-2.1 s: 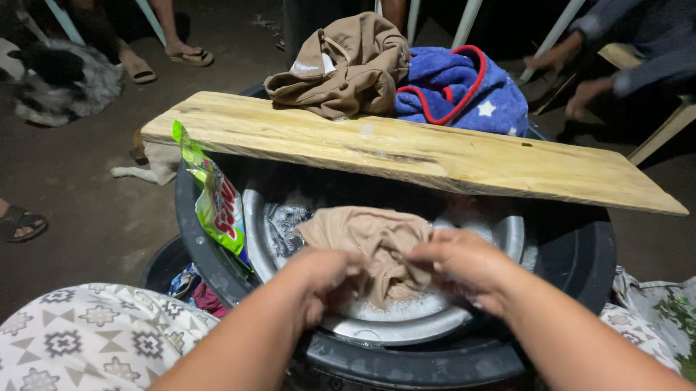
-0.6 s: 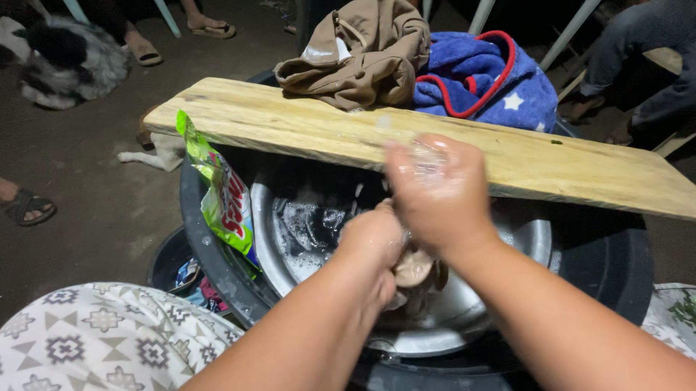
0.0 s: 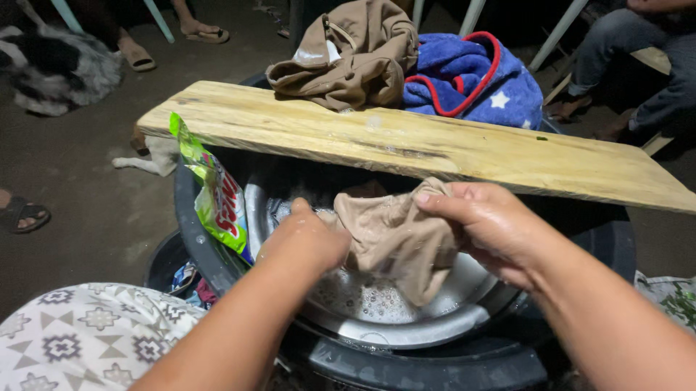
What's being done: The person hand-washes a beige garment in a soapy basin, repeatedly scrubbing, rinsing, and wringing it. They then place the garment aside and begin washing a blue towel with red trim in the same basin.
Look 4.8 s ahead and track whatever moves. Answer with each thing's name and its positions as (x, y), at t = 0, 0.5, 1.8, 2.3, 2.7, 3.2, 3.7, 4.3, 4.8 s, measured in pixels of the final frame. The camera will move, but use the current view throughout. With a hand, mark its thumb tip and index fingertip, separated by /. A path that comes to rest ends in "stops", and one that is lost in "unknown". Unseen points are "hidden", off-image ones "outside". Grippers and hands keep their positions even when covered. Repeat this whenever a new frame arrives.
beige garment: (397, 236) (404, 205) (405, 257) (399, 233) (416, 176) (359, 187) (423, 284) (390, 233) (389, 193)
left hand: (342, 232)/(299, 215) (383, 205)/(418, 233) (371, 210)/(389, 237) (356, 219)/(379, 231) (379, 162)/(401, 173) (235, 81)/(345, 92) (398, 210)/(415, 225) (292, 145)/(398, 171) (223, 121)/(346, 129)
right hand: (426, 199)/(418, 214) (432, 180)/(410, 133) (374, 152)/(399, 179) (424, 205)/(402, 190) (451, 153)/(434, 102) (438, 233)/(424, 236) (358, 149)/(379, 179) (432, 266)/(427, 219) (446, 241)/(429, 230)

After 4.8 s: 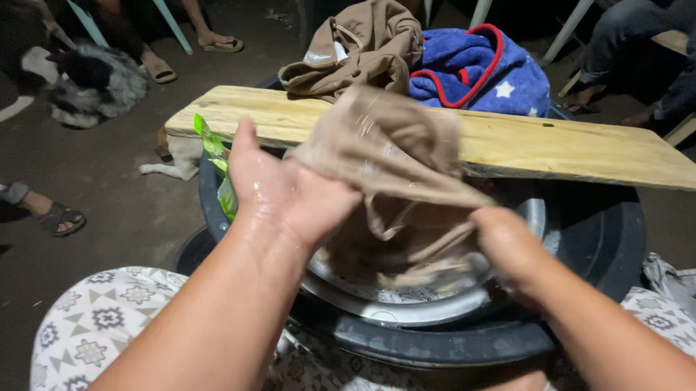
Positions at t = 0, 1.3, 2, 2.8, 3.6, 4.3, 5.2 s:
beige garment: (394, 179) (397, 175) (379, 208) (398, 256) stops
left hand: (242, 120)/(351, 122) (290, 86)/(404, 99) (394, 169)/(428, 166) (381, 252)/(369, 250) (386, 251)/(372, 249) (386, 251)/(372, 252) (384, 263)/(374, 261)
right hand: (452, 223)/(435, 215) (418, 261)/(410, 220) (337, 202)/(360, 212) (417, 258)/(429, 235) (419, 252)/(428, 238) (418, 253)/(428, 242) (424, 248)/(430, 240)

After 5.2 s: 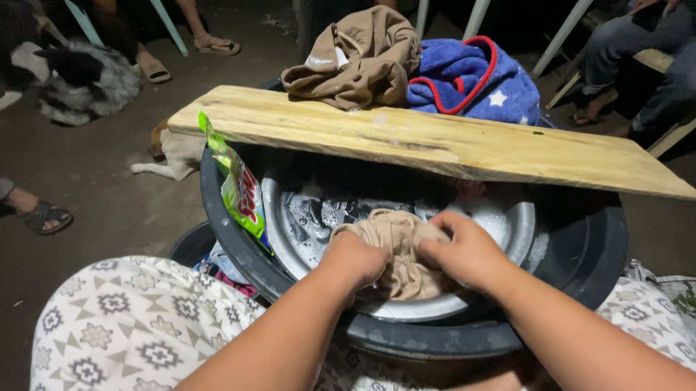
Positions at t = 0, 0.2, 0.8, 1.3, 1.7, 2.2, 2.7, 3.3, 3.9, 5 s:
beige garment: (400, 251) (407, 255) (403, 248) (428, 207) (423, 174) (413, 181) (432, 244) (385, 234) (370, 230) (423, 190)
left hand: (383, 257)/(373, 256) (386, 265)/(372, 259) (369, 243)/(366, 237) (384, 117)/(425, 134) (387, 93)/(413, 106) (318, 110)/(338, 130) (410, 165)/(420, 196) (360, 230)/(353, 202) (375, 286)/(370, 273) (380, 151)/(370, 142)
right hand: (421, 245)/(427, 237) (434, 222)/(449, 214) (437, 213)/(441, 210) (439, 242)/(439, 210) (471, 176)/(444, 160) (494, 109)/(458, 116) (417, 120)/(419, 145) (423, 249)/(436, 242) (402, 274)/(407, 271) (497, 186)/(499, 177)

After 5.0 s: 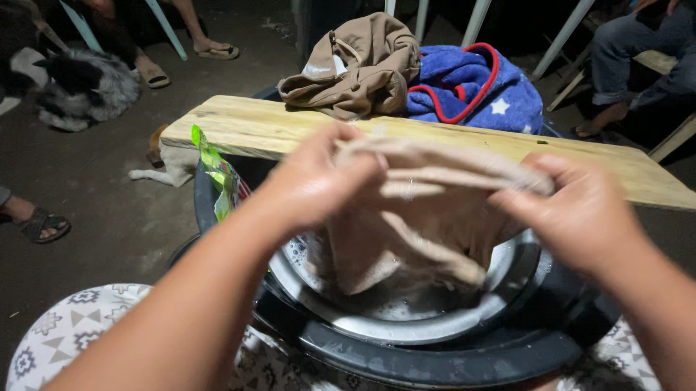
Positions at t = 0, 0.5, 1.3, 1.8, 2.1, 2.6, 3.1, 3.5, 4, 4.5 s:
beige garment: (419, 206) (378, 260) (399, 215) (418, 264) (408, 241) (386, 197) (395, 213) (417, 276) (408, 220) (386, 206)
left hand: (372, 168)/(363, 158) (369, 315)/(361, 308) (327, 130)/(358, 138) (403, 203)/(422, 218) (378, 167)/(410, 192) (329, 116)/(394, 133) (324, 162)/(353, 161) (424, 244)/(410, 237) (388, 153)/(417, 171) (299, 127)/(359, 148)
right hand: (497, 200)/(499, 191) (401, 305)/(406, 300) (443, 205)/(429, 186) (399, 150)/(418, 176) (436, 203)/(451, 197) (428, 235)/(421, 236) (455, 172)/(432, 173) (359, 151)/(384, 189) (464, 172)/(453, 166) (469, 140)/(449, 141)

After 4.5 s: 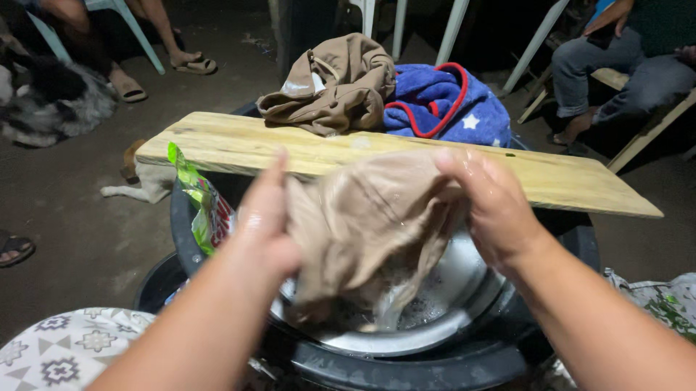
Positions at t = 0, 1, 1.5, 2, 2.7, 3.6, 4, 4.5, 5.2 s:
beige garment: (370, 223) (374, 260) (408, 274) (389, 220) (391, 200) (374, 232) (392, 281) (372, 261) (373, 252)
left hand: (285, 147)/(344, 167) (343, 169)/(345, 202) (399, 205)/(421, 231) (352, 140)/(390, 156) (323, 108)/(379, 113) (283, 122)/(304, 136) (361, 190)/(386, 208) (322, 232)/(318, 246) (303, 220)/(285, 232)
right hand: (445, 161)/(427, 161) (409, 260)/(411, 260) (386, 159)/(406, 182) (447, 203)/(440, 236) (401, 250)/(392, 252) (452, 221)/(433, 205) (348, 173)/(370, 205) (434, 231)/(433, 233) (442, 227)/(441, 226)

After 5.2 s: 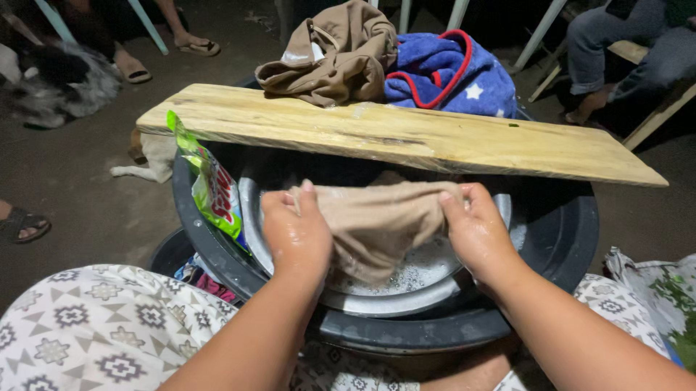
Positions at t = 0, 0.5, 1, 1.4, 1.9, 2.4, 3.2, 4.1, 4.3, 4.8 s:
beige garment: (375, 220) (380, 227) (378, 234) (361, 234) (391, 244) (382, 235) (375, 190) (392, 242) (376, 230) (392, 240)
left hand: (306, 188)/(289, 200) (348, 241)/(324, 209) (356, 236)/(338, 222) (297, 199)/(298, 192) (387, 206)/(380, 214) (348, 215)/(361, 217) (282, 126)/(323, 126) (380, 203)/(377, 221) (397, 273)/(372, 268) (375, 207)/(388, 223)
right hand: (445, 195)/(444, 196) (406, 243)/(412, 235) (405, 252)/(411, 244) (408, 238)/(404, 234) (370, 158)/(383, 180) (409, 203)/(406, 211) (427, 238)/(435, 229) (402, 225)/(423, 208) (398, 262)/(406, 228) (412, 223)/(412, 225)

